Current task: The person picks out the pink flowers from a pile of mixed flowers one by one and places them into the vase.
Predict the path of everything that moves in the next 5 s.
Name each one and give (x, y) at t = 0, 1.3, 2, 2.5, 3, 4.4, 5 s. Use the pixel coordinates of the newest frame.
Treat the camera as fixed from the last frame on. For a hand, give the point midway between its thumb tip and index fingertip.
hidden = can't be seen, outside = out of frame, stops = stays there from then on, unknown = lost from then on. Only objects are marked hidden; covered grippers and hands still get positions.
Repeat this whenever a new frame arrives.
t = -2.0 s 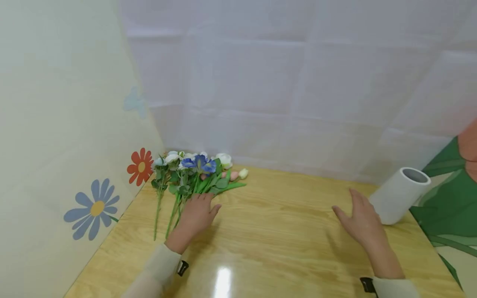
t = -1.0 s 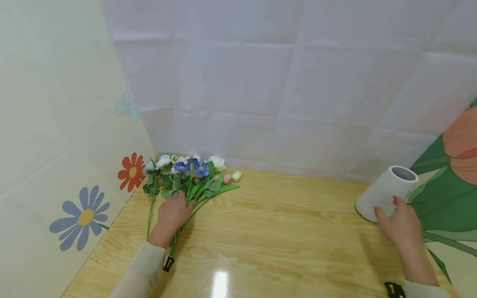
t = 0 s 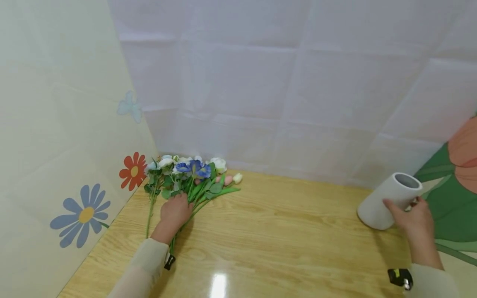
white ceramic vase: (388, 201) (380, 202) (360, 204) (344, 206) (334, 209) (313, 218) (308, 221)
blue artificial flower: (194, 171) (209, 168) (229, 168) (243, 173) (252, 173) (250, 178) (251, 178)
left hand: (198, 202) (205, 198) (227, 199) (240, 203) (251, 202) stops
right hand: (414, 198) (402, 192) (376, 193) (358, 193) (347, 196) (326, 206) (321, 210)

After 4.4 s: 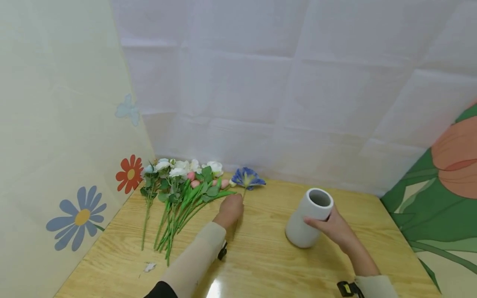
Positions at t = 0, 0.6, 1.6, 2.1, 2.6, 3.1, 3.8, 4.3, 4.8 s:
white ceramic vase: (308, 219) (304, 222) (303, 223) (302, 225) stops
left hand: (251, 205) (249, 204) (208, 201) (199, 206) (195, 207) (193, 210) (194, 209) (194, 205) (200, 196)
right hand: (321, 207) (316, 211) (315, 212) (314, 214) stops

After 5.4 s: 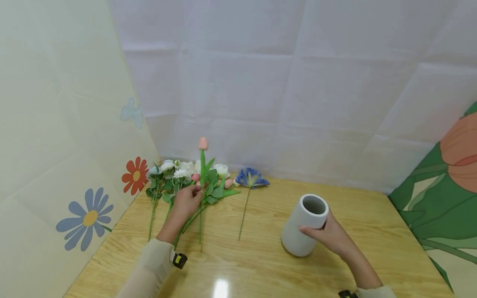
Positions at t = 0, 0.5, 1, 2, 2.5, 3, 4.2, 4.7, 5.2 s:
pink tulip: (203, 176) (212, 175) (226, 171) (251, 165) (262, 155) (278, 144) (308, 157) (312, 191) (322, 200)
left hand: (212, 190) (221, 189) (237, 185) (263, 178) (275, 169) (292, 158) (319, 173) (317, 193) (300, 201)

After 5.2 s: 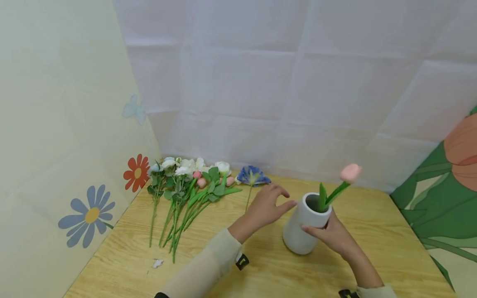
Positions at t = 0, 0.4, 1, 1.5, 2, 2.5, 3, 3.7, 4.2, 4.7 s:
white rose with leafy stem: (217, 173) (217, 173) (217, 173) (217, 173) (217, 173) (217, 173) (218, 173) (218, 167) (225, 165) (246, 169)
left hand: (302, 200) (281, 202) (253, 204) (239, 204) (221, 205) (209, 209) (204, 211) (207, 208) (220, 205) (241, 208)

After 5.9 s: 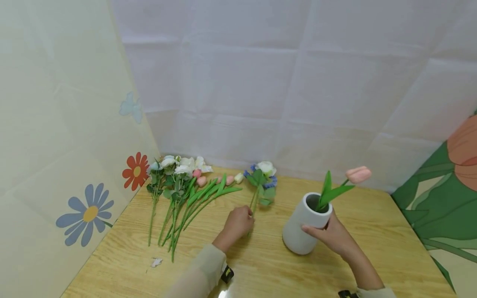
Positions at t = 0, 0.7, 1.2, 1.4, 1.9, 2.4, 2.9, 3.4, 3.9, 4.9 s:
left hand: (262, 218) (266, 221) (268, 223) (265, 219) (245, 211) (223, 209) (204, 209) (198, 211) (194, 213) (198, 206)

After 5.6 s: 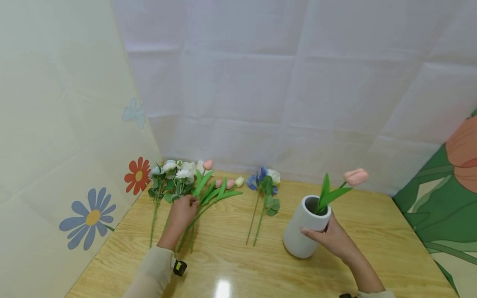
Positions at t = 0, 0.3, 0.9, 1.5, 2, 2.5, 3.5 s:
pink tulip: (199, 188) (204, 187) (219, 185) (231, 180) (245, 173) (256, 166) (285, 149)
left hand: (208, 201) (213, 200) (227, 199) (241, 193) (256, 189) (269, 183) (299, 167)

